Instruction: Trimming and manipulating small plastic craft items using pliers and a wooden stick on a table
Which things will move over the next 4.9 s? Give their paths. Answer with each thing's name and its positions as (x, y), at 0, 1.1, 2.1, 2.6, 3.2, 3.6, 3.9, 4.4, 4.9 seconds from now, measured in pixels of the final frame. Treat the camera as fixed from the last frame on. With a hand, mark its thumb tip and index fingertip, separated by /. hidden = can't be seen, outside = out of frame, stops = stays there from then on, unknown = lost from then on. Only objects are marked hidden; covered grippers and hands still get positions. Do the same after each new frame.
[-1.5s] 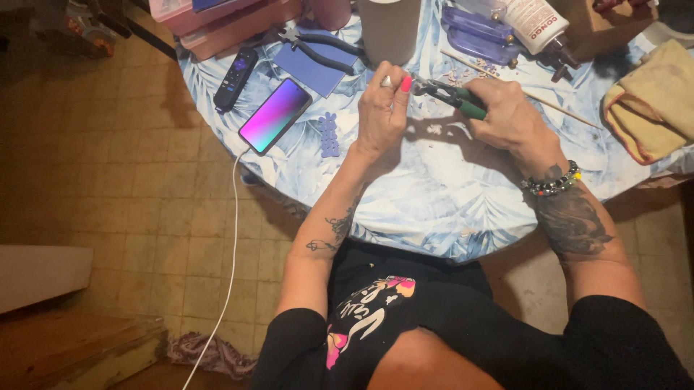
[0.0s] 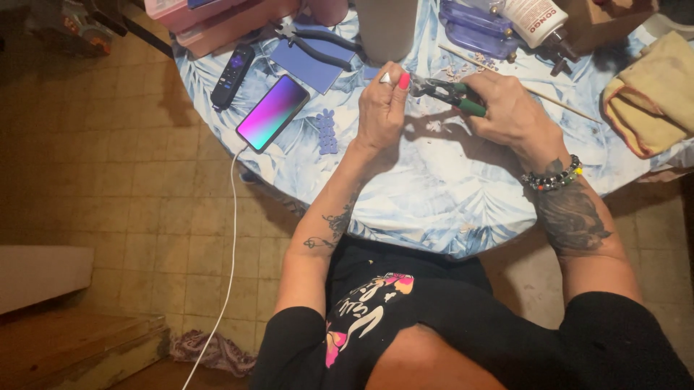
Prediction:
green-handled nippers: (453, 94) (456, 97) (457, 98) (458, 101) (457, 103) (459, 104) (458, 101) (479, 83) (477, 83)
small purple petal-shaped piece: (411, 83) hidden hidden hidden hidden hidden hidden (441, 104) (440, 110)
left hand: (403, 77)/(395, 98) (403, 80)/(396, 102) (410, 84)/(399, 102) (413, 89)/(401, 107) (411, 90)/(399, 106) (409, 91)/(400, 106) (408, 89)/(398, 105) (439, 95)/(426, 117) (439, 98)/(432, 118)
right hand: (466, 109)/(462, 90) (469, 107)/(473, 103) (480, 108)/(482, 108) (477, 114)/(465, 93) (474, 115)/(465, 100) (471, 115)/(467, 103) (471, 112)/(471, 105) (445, 105)/(450, 90) (440, 104)/(451, 92)

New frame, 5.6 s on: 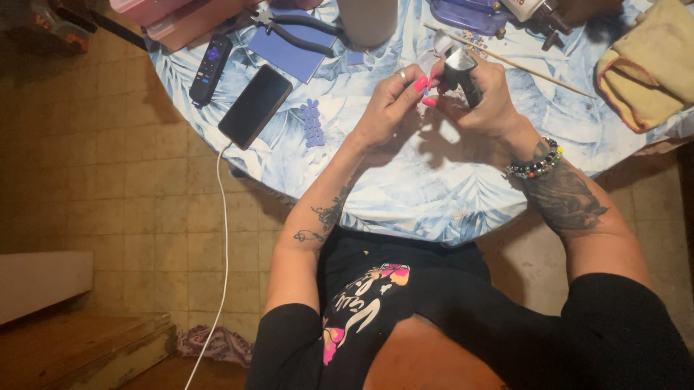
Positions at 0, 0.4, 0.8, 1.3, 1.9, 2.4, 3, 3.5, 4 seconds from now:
green-handled nippers: (460, 71) (460, 77) (466, 72) (474, 64) (510, 91) (526, 89) (526, 89) (526, 89) hidden
small purple petal-shaped piece: (425, 92) (425, 94) (428, 91) (431, 107) (434, 124) (434, 124) (367, 98) (317, 78) (313, 80)
left hand: (425, 82)/(423, 97) (423, 82)/(415, 99) (418, 80)/(421, 98) (409, 67)/(410, 85) (397, 92)/(404, 87) (343, 163)/(349, 150) (265, 141)/(261, 129) (260, 132)/(260, 121) (262, 124)/(263, 113)
right hand: (434, 94)/(435, 75) (427, 99)/(437, 75) (433, 93)/(434, 72) (452, 74)/(447, 64) (490, 110)/(526, 77) (466, 118)/(482, 99) (354, 97)/(361, 93) (318, 74)/(312, 64) (315, 75)/(305, 72)

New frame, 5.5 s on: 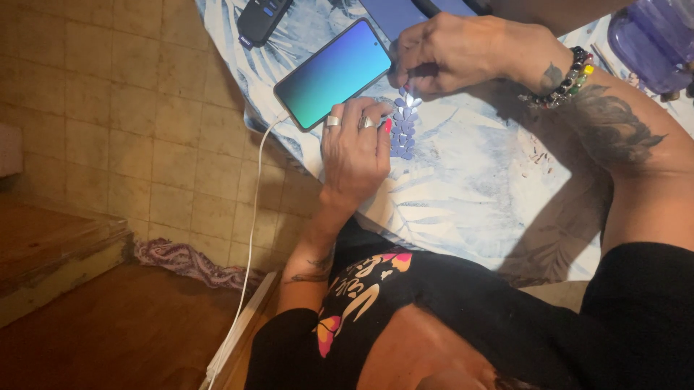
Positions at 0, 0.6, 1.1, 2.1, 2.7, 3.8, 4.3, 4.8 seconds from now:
green-handled nippers: (647, 194) (647, 194) (647, 194) (647, 194) (647, 194) (669, 196) outside outside
left hand: (381, 121)/(388, 111) (381, 124)/(388, 112) (380, 121)/(388, 114) (384, 122)/(389, 112) (349, 173)/(345, 160) (519, 93)/(525, 77) (573, 117)/(577, 101) (512, 81)/(516, 55)
right hand: (412, 89)/(397, 85) (410, 90)/(397, 87) (414, 94)/(399, 87) (412, 93)/(401, 90) (535, 134)/(520, 117) (627, 235)/(660, 243) outside outside

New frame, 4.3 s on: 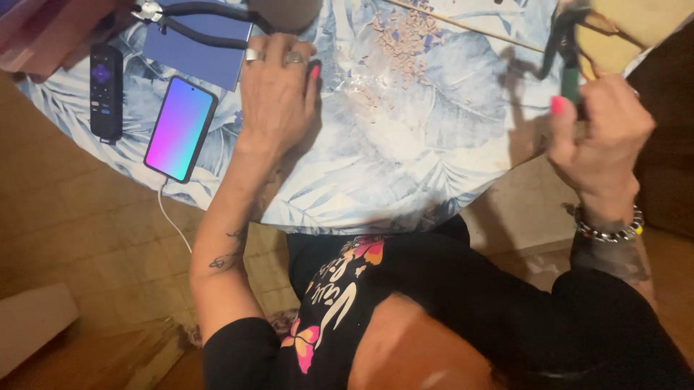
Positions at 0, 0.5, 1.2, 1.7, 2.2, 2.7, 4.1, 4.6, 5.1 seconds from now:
green-handled nippers: (567, 54) (553, 53) (489, 96) (425, 28) (478, 14) (482, 29) (397, 75) (396, 73) (385, 74)
small purple square tile piece: (280, 48) (280, 48) (301, 69) (338, 61) hidden hidden (337, 77) (333, 73) (328, 68)
left hand: (312, 69)/(307, 56) (267, 66)/(251, 47) (296, 97)/(294, 78) (338, 100)/(324, 73) (442, 213)/(454, 197) (440, 222)/(451, 212) (329, 96)/(324, 87) (321, 91)/(321, 74) (316, 81)/(327, 56)
right hand: (559, 101)/(571, 119) (546, 97)/(570, 109) (488, 127)/(499, 88) (425, 46)/(436, 51) (455, 15)/(448, 18) (459, 6)/(448, 16) (421, 77)/(410, 47) (432, 75)/(422, 46) (428, 79)/(420, 44)

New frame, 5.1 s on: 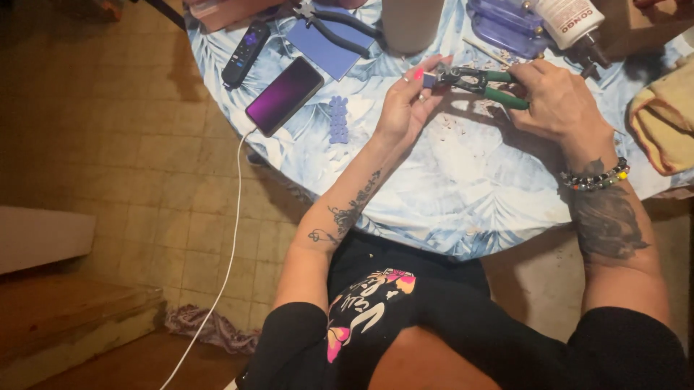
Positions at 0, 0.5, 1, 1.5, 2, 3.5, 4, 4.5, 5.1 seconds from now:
green-handled nippers: (484, 83) (499, 68) (500, 63) (506, 56) (518, 67) (511, 59) (502, 70) (494, 75) (492, 78)
small purple square tile piece: (429, 80) (424, 89) (436, 88) (451, 87) (468, 86) (451, 86) (441, 75) (444, 67) (446, 70)
left hand: (424, 74)/(440, 59) (439, 93)/(440, 64) (404, 62)/(417, 47) (413, 52)/(411, 35) (465, 82)/(454, 65) (452, 79)/(457, 73) (437, 73)/(437, 65) (436, 67)/(437, 56) (437, 69)/(441, 62)
right hand: (515, 107)/(516, 78) (512, 82)/(520, 64) (520, 82)/(527, 59) (525, 77)/(532, 56) (482, 98)/(499, 77) (503, 89)/(509, 68) (511, 96)/(513, 66) (509, 97)/(509, 75) (504, 99)/(506, 78)

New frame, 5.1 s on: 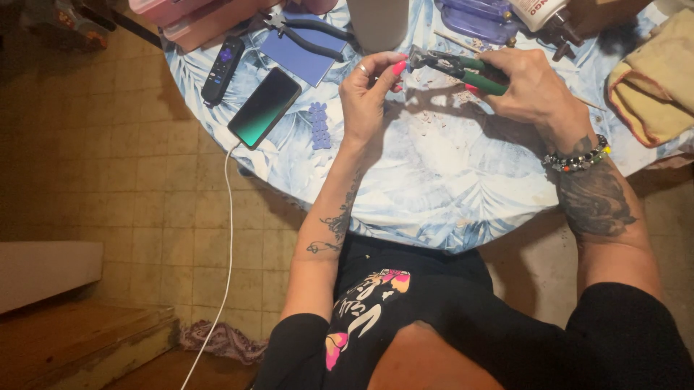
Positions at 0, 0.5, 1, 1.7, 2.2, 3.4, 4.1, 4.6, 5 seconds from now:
green-handled nippers: (461, 67) (461, 67) (461, 68) (460, 73) (460, 73) (467, 74) (472, 69) (463, 88) (462, 89)
small purple square tile piece: (409, 65) (408, 66) (409, 66) (410, 66) (411, 67) hidden hidden (413, 88) (413, 88)
left hand: (400, 65)/(403, 58) (400, 64)/(401, 59) (402, 67)/(402, 61) (403, 67)/(402, 60) (403, 67)/(405, 60) (407, 74)/(409, 78) (395, 69)/(396, 84) (407, 82)/(400, 97) (408, 82)/(400, 97)
right hand: (475, 86)/(475, 65) (476, 86)/(475, 66) (479, 88)/(478, 76) (478, 89)/(476, 78) (477, 88)/(485, 84) (498, 91)/(495, 65) (494, 85)/(493, 61) (487, 99)/(475, 80) (492, 99)/(480, 84)

